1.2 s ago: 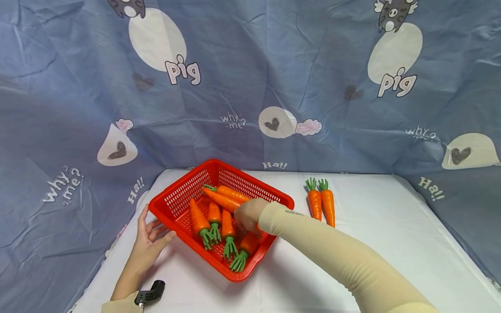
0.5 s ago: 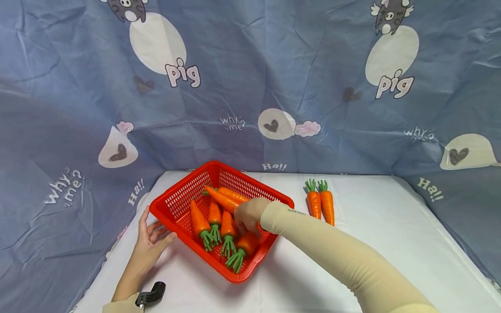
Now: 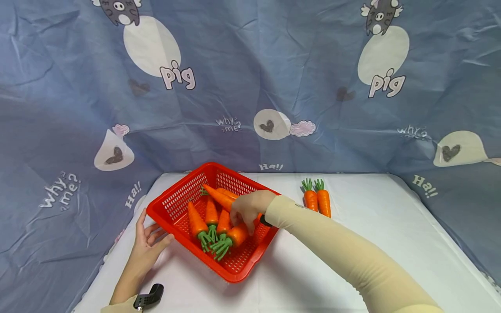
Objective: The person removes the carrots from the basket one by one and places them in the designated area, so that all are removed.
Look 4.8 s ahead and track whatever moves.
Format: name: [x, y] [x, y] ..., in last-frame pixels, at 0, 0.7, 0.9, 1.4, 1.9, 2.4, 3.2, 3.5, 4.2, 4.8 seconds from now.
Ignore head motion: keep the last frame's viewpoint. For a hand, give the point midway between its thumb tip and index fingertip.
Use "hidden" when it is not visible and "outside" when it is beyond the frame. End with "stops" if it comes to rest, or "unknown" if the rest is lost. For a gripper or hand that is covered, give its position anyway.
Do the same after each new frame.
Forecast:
orange toy carrot with green top: [241, 232] [234, 216] [235, 209] [239, 197] [247, 192] [259, 187] [273, 188] [279, 188] [297, 188] [309, 188]
right hand: [238, 231] [232, 218] [234, 212] [236, 201] [243, 194] [253, 186] [268, 186] [274, 187] [290, 186] [303, 187]

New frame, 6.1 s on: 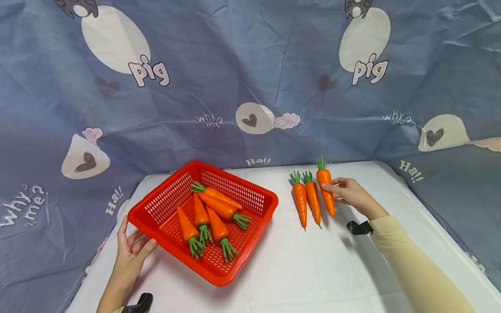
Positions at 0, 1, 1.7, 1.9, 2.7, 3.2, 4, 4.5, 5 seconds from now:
orange toy carrot with green top: [326, 188] [329, 201] [331, 203] [332, 203] [330, 202] [329, 202] [326, 202] [326, 203] [321, 205]
right hand: [320, 186] [322, 198] [322, 198] [323, 198] [322, 195] [323, 195] [321, 195] [323, 195] [320, 183]

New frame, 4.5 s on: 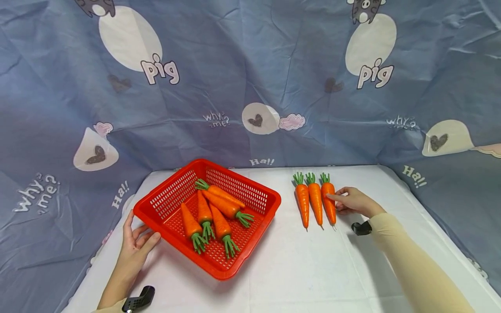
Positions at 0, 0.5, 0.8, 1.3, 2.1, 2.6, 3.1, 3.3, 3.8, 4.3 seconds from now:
orange toy carrot with green top: [226, 207] [226, 207] [226, 207] [226, 207] [226, 207] [226, 207] [226, 207] [224, 207] [224, 206] [229, 217]
right hand: [326, 196] [323, 184] [312, 178] [291, 174] [249, 181] [229, 194] [221, 205] [217, 206] [214, 209] [220, 210]

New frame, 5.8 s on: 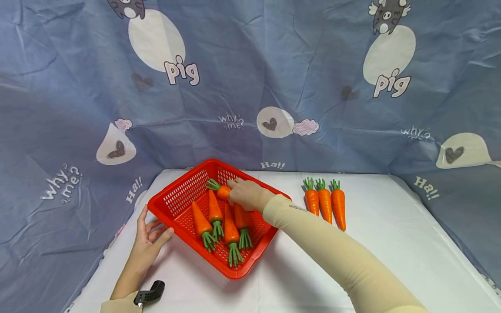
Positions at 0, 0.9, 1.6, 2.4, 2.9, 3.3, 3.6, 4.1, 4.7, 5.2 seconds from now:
orange toy carrot with green top: [243, 218] [247, 218] [250, 210] [251, 191] [263, 176] [278, 168] [287, 166] [301, 167] [321, 174] [336, 179]
right hand: [231, 205] [239, 206] [247, 201] [252, 193] [260, 181] [272, 173] [281, 169] [296, 170] [315, 177] [329, 182]

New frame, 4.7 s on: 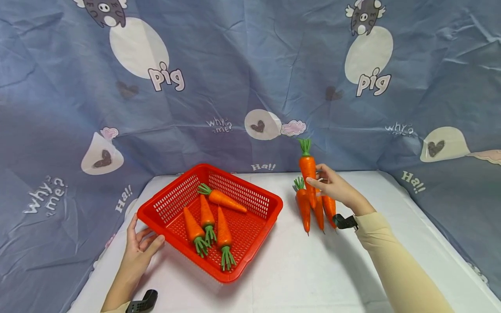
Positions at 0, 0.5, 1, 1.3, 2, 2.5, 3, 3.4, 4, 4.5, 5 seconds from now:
orange toy carrot with green top: [308, 174] [324, 177] [333, 182] [336, 186] [343, 195] [345, 202] stops
right hand: [303, 177] [318, 181] [326, 185] [330, 188] [338, 196] [339, 203] stops

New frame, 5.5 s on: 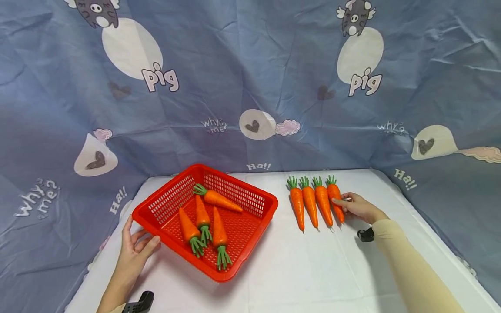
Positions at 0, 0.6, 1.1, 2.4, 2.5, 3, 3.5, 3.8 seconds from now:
right hand: [330, 200] [332, 199] [332, 201] [333, 199] [333, 199] [336, 194] [323, 178] [302, 172]

